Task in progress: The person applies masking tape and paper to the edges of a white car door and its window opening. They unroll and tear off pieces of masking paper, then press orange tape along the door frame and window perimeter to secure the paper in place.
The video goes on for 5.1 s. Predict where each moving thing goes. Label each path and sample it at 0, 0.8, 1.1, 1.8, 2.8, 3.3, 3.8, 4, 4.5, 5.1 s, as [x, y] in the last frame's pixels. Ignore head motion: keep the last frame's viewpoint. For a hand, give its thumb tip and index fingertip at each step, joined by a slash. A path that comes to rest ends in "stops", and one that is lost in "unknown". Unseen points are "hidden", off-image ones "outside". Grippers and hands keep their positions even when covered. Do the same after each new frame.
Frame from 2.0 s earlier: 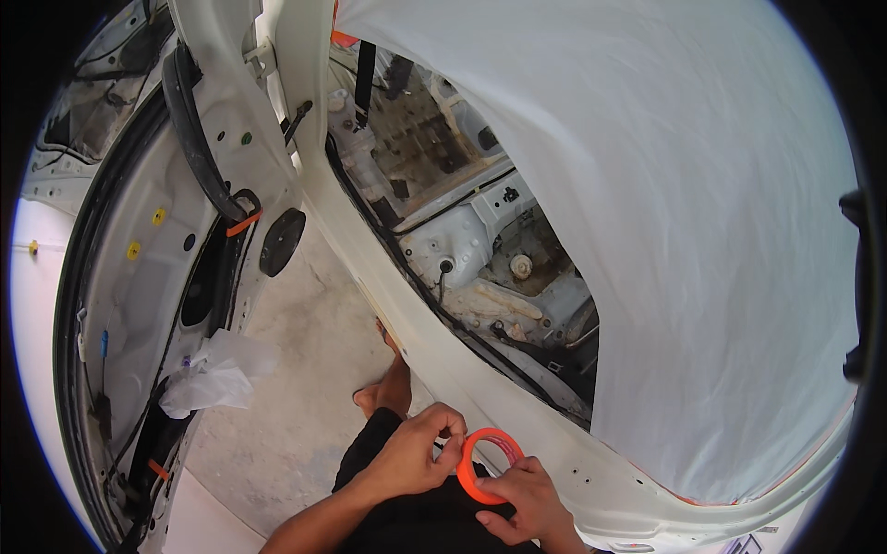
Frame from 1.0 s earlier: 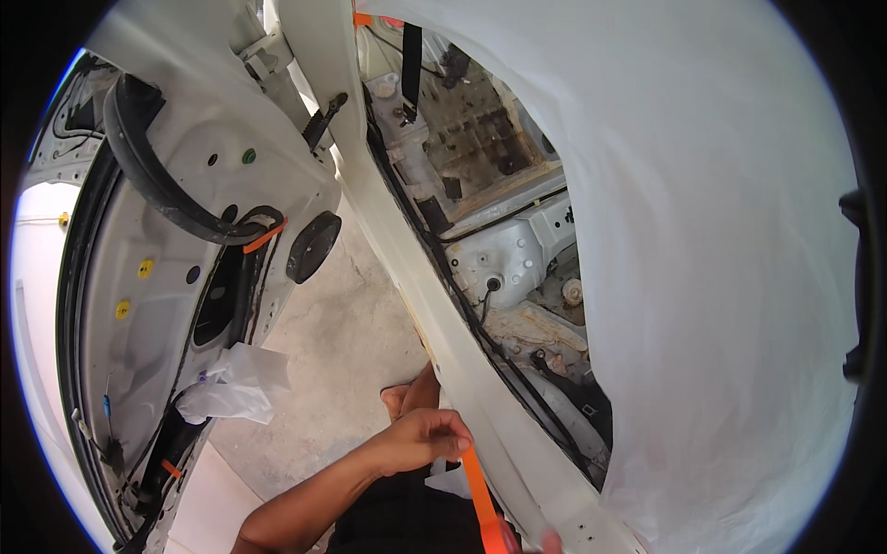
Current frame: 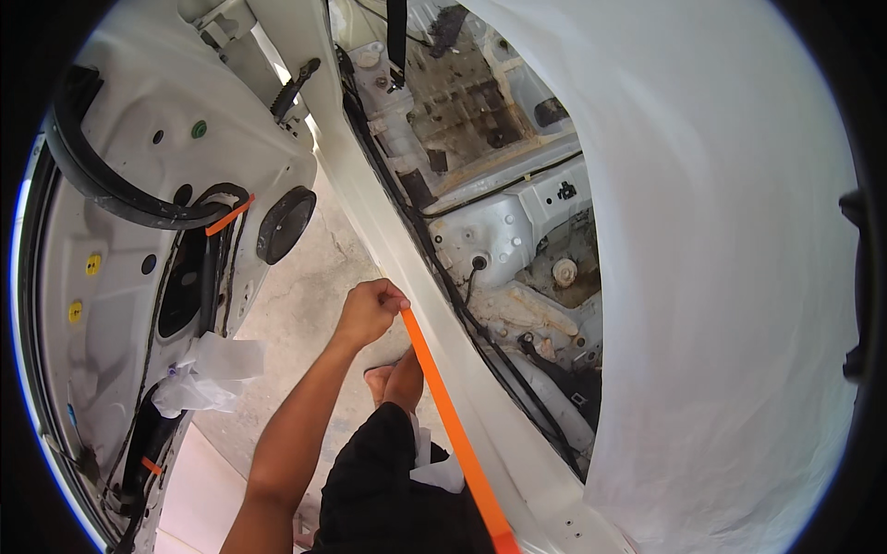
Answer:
orange masking tape roll: [507, 546] hidden hidden [573, 494] [582, 498] [575, 492] [577, 487] [578, 485] [583, 484] [588, 481]
long orange tape strip: [450, 418] [429, 399] [437, 391] [507, 373] [510, 375] [511, 377] [508, 374] stops
left hand: [394, 297]/[393, 297] [360, 262]/[360, 261] [388, 255]/[388, 254] [436, 280]/[433, 275] [434, 278]/[442, 273] [435, 302]/[443, 295] [440, 302]/[445, 301] [441, 301]/[445, 300] [439, 305]/[446, 301] [452, 314]/[453, 313]
right hand: outside/[538, 521] [510, 549]/[529, 507] [507, 542]/[504, 523] [629, 512]/[611, 490] [629, 487]/[610, 472] [624, 487]/[610, 477] [622, 484]/[610, 476] [624, 482]/[612, 475] [627, 481]/[618, 475] [632, 480]/[623, 470]

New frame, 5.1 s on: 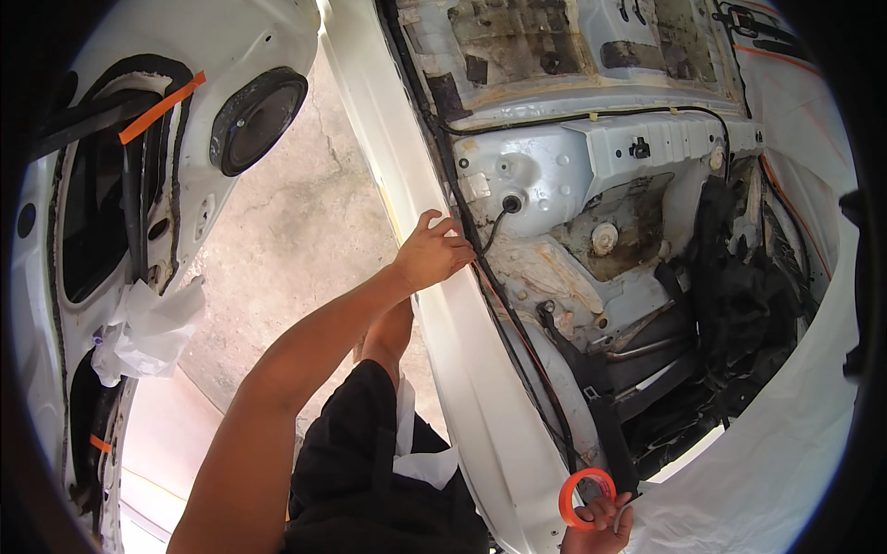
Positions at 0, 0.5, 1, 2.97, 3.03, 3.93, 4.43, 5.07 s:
left hand: [465, 261]/[465, 260] [456, 269]/[468, 262] [465, 267]/[466, 263] [477, 321]/[491, 312] [477, 320]/[491, 311] [460, 280]/[487, 270] [485, 328]/[492, 324] [497, 357]/[508, 353]
right hand: [632, 508]/[628, 497] [636, 505]/[629, 500] [619, 523]/[614, 513] [628, 496]/[610, 479] stops

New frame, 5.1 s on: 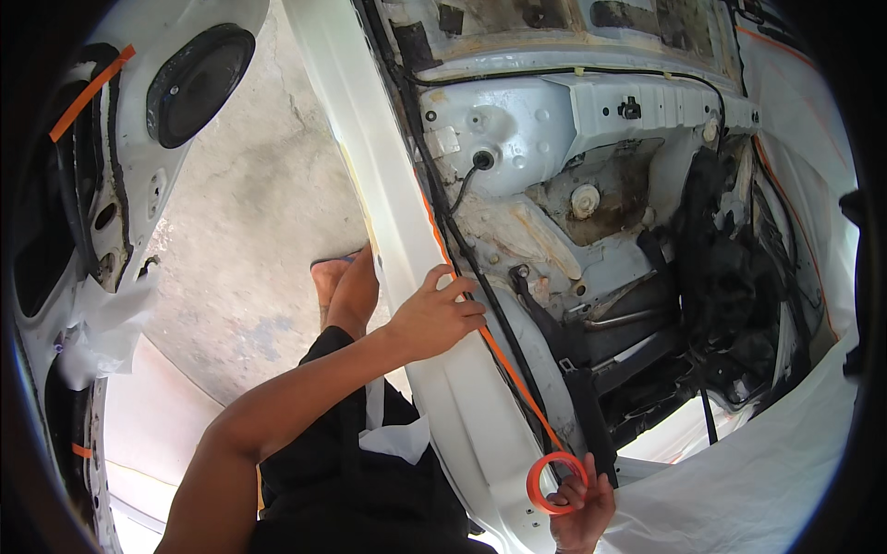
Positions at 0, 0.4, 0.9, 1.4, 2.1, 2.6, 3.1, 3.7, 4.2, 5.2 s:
orange masking tape roll: [557, 483] [557, 484] [556, 484] [554, 492] [553, 498] [554, 499] [553, 502] [550, 515] outside outside
long orange tape strip: [484, 331] [481, 330] [480, 326] [481, 326] [481, 331] [479, 330] [478, 328] [480, 336] [500, 379] [497, 378]
left hand: [467, 327]/[478, 322] [462, 322]/[472, 318] [477, 350]/[487, 345] [470, 345]/[474, 346] [487, 370]/[495, 371] [500, 401]/[506, 398] [512, 434]/[521, 435] [530, 449]/[529, 449] [528, 448]/[525, 448] [557, 552]/[563, 544]
right hand: [605, 477]/[586, 456] [605, 476]/[588, 458] [604, 477]/[590, 456] [605, 483]/[588, 459] [601, 484]/[582, 464] [599, 482]/[581, 462] [588, 483]/[577, 464] [599, 499]/[575, 481] [586, 552]/[571, 545] outside

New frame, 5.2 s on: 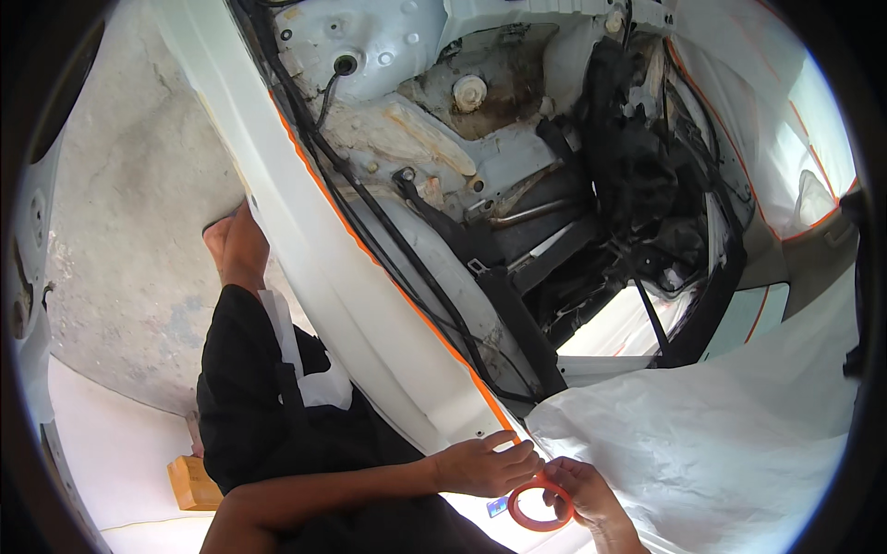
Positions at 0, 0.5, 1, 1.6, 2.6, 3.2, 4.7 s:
orange masking tape roll: [541, 504] [525, 507] [516, 502] [563, 487] [590, 488] stops
long orange tape strip: [403, 292] [402, 286] [396, 281] [438, 332] [431, 315] stops
left hand: [525, 470]/[528, 460] [526, 471]/[527, 465] [538, 459]/[542, 451] [515, 459]/[513, 450] [471, 366]/[477, 364] [467, 371]/[474, 370] [476, 387]/[494, 375]
right hand: [549, 467]/[536, 474] [537, 471]/[526, 473] [542, 496]/[557, 474] [506, 463]/[514, 463] [561, 440]/[556, 436] [561, 442]/[552, 439] [551, 444]/[555, 435]

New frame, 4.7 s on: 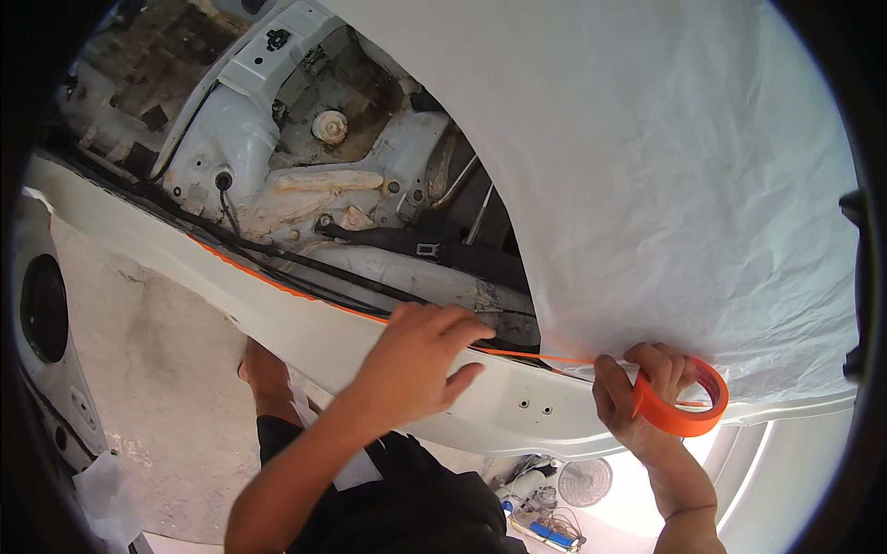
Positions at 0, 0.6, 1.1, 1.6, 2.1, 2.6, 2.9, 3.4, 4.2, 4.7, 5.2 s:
orange masking tape roll: [682, 396] [681, 401] [634, 361] [660, 398] [654, 391] [645, 385] [623, 375] [627, 366] [636, 348] [639, 336] [641, 339]
left hand: [471, 362]/[480, 338] [493, 365]/[501, 356] [503, 377]/[533, 365] [518, 360]/[531, 324] [537, 348]/[538, 331] [477, 364]/[489, 356] [477, 366]/[491, 353] [556, 350]/[538, 336] [490, 360]/[493, 351] [503, 364]/[501, 351] [563, 352]/[534, 336]
right hand: [612, 376]/[601, 363] [584, 383]/[584, 359] [569, 361]/[543, 346] [597, 377]/[582, 377] [601, 375]/[586, 369] [596, 378]/[596, 386] [589, 393]/[592, 402] [588, 391]/[589, 389] [593, 387]/[581, 373] stops

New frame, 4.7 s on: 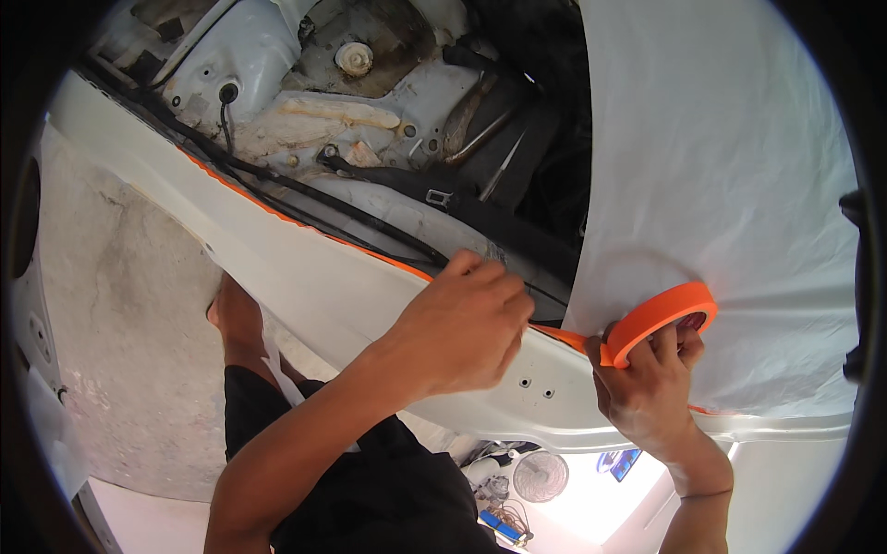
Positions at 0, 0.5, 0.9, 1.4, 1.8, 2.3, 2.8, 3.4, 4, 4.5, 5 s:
orange masking tape roll: [661, 325] [663, 328] [671, 325] [673, 338] [668, 335] [662, 334] [675, 346] [695, 362] [666, 354] [681, 356] [674, 358]
long orange tape strip: [385, 259] [379, 256] [368, 252] [381, 257] [382, 259] [381, 255] [378, 256] [376, 254] [367, 250] [376, 252] [366, 248]
left hand: [512, 334]/[512, 319] [581, 329]/[546, 308] [581, 334]/[548, 326] [567, 324]/[561, 309] [546, 356]/[560, 332] [557, 355]/[560, 341] [571, 353]/[568, 343] [561, 353]/[564, 339] [556, 348]/[548, 333] [555, 337]/[545, 321] [496, 323]/[489, 306]
right hand: [606, 367]/[599, 348] [609, 370]/[602, 355] [608, 351]/[590, 333] [618, 360]/[604, 352] [616, 367]/[599, 349] [608, 371]/[602, 355] [616, 368]/[614, 362] [595, 383]/[615, 363] [581, 373]/[596, 352] [592, 374]/[600, 348] [608, 376]/[591, 349]

